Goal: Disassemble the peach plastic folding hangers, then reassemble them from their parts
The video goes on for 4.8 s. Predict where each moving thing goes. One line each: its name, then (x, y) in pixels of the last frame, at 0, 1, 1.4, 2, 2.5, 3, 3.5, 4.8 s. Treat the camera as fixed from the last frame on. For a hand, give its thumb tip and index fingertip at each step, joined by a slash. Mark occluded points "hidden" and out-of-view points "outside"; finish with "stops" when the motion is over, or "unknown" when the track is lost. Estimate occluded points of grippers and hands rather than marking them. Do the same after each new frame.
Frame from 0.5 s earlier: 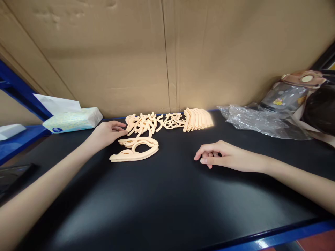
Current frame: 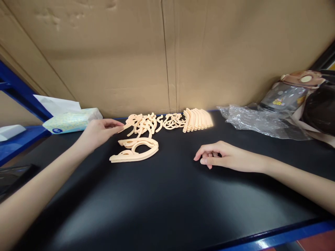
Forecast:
peach hanger shoulder piece with hinge: (128, 124) (184, 163) (185, 166) (186, 164) (196, 145) (196, 149) (194, 157) (191, 171)
left hand: (125, 127)/(125, 127) (174, 165)/(173, 163) (174, 165)/(174, 165) (173, 167)/(177, 164) (178, 177)/(184, 165) (177, 177)/(184, 167) (177, 176)/(187, 164) (169, 127)/(168, 129)
right hand: (202, 162)/(197, 163) (199, 163)/(195, 150) (194, 166)/(197, 167) (195, 161)/(193, 159) (204, 142)/(201, 142) (204, 145)/(200, 143) (201, 151)/(197, 150) (201, 153)/(198, 155)

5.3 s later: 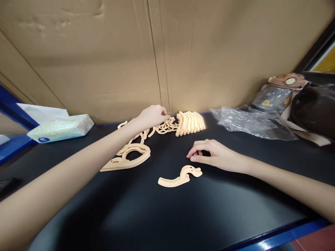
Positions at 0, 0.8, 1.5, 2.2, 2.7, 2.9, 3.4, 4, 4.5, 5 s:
peach hanger hook: (166, 120) (170, 114) (167, 164) (167, 167) (166, 168) stops
peach curved hanger arm: hidden hidden hidden hidden hidden hidden (197, 122) (199, 120) (205, 121) (201, 114)
peach curved hanger arm: hidden hidden hidden hidden hidden hidden (194, 123) (198, 119) (203, 119) (199, 112)
left hand: (170, 117)/(165, 120) (170, 112)/(163, 116) (163, 155)/(157, 161) (165, 155)/(157, 163) (164, 151)/(152, 160) (158, 164)/(147, 177) (156, 181)/(150, 189) (158, 191)/(149, 196) stops
right hand: (191, 159)/(189, 161) (193, 160)/(190, 160) (193, 161)/(189, 162) (192, 161)/(188, 162) (192, 161)/(188, 161) (192, 161)/(188, 161) (200, 133)/(197, 131) (204, 129)/(202, 126) (211, 126)/(213, 125) (214, 124)/(219, 122)

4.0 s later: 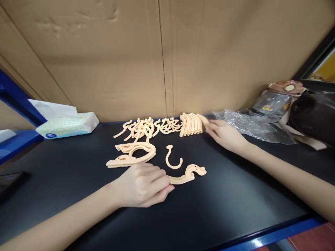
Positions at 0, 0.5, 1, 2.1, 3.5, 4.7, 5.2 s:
peach curved hanger arm: (205, 121) (209, 122) (207, 115) (201, 147) stops
peach curved hanger arm: (203, 120) (208, 120) (206, 113) (200, 144) stops
left hand: (170, 184)/(160, 189) (171, 184)/(162, 190) (170, 184)/(160, 189) (171, 180)/(162, 188) (172, 180)/(162, 186) (169, 163)/(174, 161) (168, 165)/(174, 165)
right hand: (209, 129)/(206, 127) (215, 127)/(217, 127) (219, 125)/(225, 123) (213, 151)/(207, 147) (209, 150)/(199, 147) (204, 149)/(197, 146) (204, 150)/(198, 147)

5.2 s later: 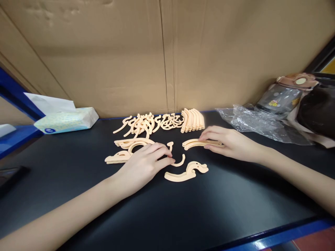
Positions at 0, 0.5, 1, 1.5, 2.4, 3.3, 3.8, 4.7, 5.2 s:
peach hanger shoulder piece with hinge: (188, 173) (188, 173) (188, 173) (188, 173) (188, 173) (186, 166) (184, 163) stops
peach hanger hook: (175, 164) (174, 159) (169, 170) (172, 167) (183, 157) (207, 128) (204, 135) (205, 134) (206, 133)
peach curved hanger arm: (200, 141) (200, 141) (200, 141) (200, 140) (191, 141) stops
left hand: (168, 162)/(174, 162) (166, 162)/(171, 163) (156, 155)/(168, 154) (158, 154)/(166, 154) (172, 163)/(173, 162) (174, 170)/(183, 167) (174, 167)/(180, 165) (191, 147)/(186, 148) (190, 140)/(189, 140)
right hand: (206, 147)/(199, 144) (207, 148)/(199, 146) (207, 147)/(200, 144) (208, 147)/(200, 145) (199, 178)/(181, 149) (209, 131)/(206, 130) (206, 136)/(202, 135) (207, 132)/(202, 133) (207, 131)/(203, 130)

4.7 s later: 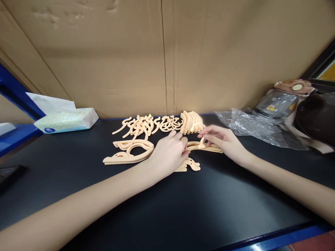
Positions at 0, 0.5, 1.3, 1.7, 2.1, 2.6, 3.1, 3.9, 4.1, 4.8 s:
peach hanger hook: (203, 137) (204, 136) (195, 146) (194, 149) (196, 152) (197, 151) (196, 151) (195, 149) stops
peach curved hanger arm: (200, 147) (205, 149) (159, 164) (157, 180) (155, 174) (158, 177) (158, 171) (162, 174) (164, 172) (173, 173)
left hand: (188, 150)/(184, 150) (188, 143)/(187, 143) (168, 147)/(174, 146) (180, 184)/(186, 176) (174, 178)/(176, 181) (186, 186)/(176, 187) (170, 176)/(173, 182) (179, 178)/(174, 181) (174, 177)/(175, 179) (177, 177)/(182, 172)
right hand: (204, 135)/(200, 136) (204, 134)/(201, 133) (196, 151)/(194, 150) (196, 152)/(194, 152) (196, 152)/(199, 154) (196, 155)/(201, 155) (195, 155)/(191, 154) (195, 159)/(191, 157) stops

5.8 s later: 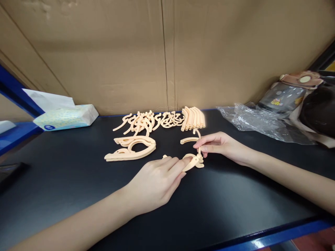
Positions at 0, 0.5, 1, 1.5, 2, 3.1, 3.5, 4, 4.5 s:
left hand: (181, 173)/(192, 161) (181, 173)/(193, 161) (178, 173)/(193, 161) (175, 173)/(192, 163) (176, 174)/(191, 162) (178, 175)/(190, 164) (178, 175)/(190, 165) (180, 176)/(190, 166) (181, 179)/(188, 173)
right hand: (201, 149)/(194, 148) (200, 152)/(195, 152) (200, 154)/(196, 154) (200, 154)/(197, 155) (199, 152)/(197, 154) (198, 152)/(197, 156) (199, 153)/(197, 157) (199, 154)/(198, 159) (197, 158)/(196, 162)

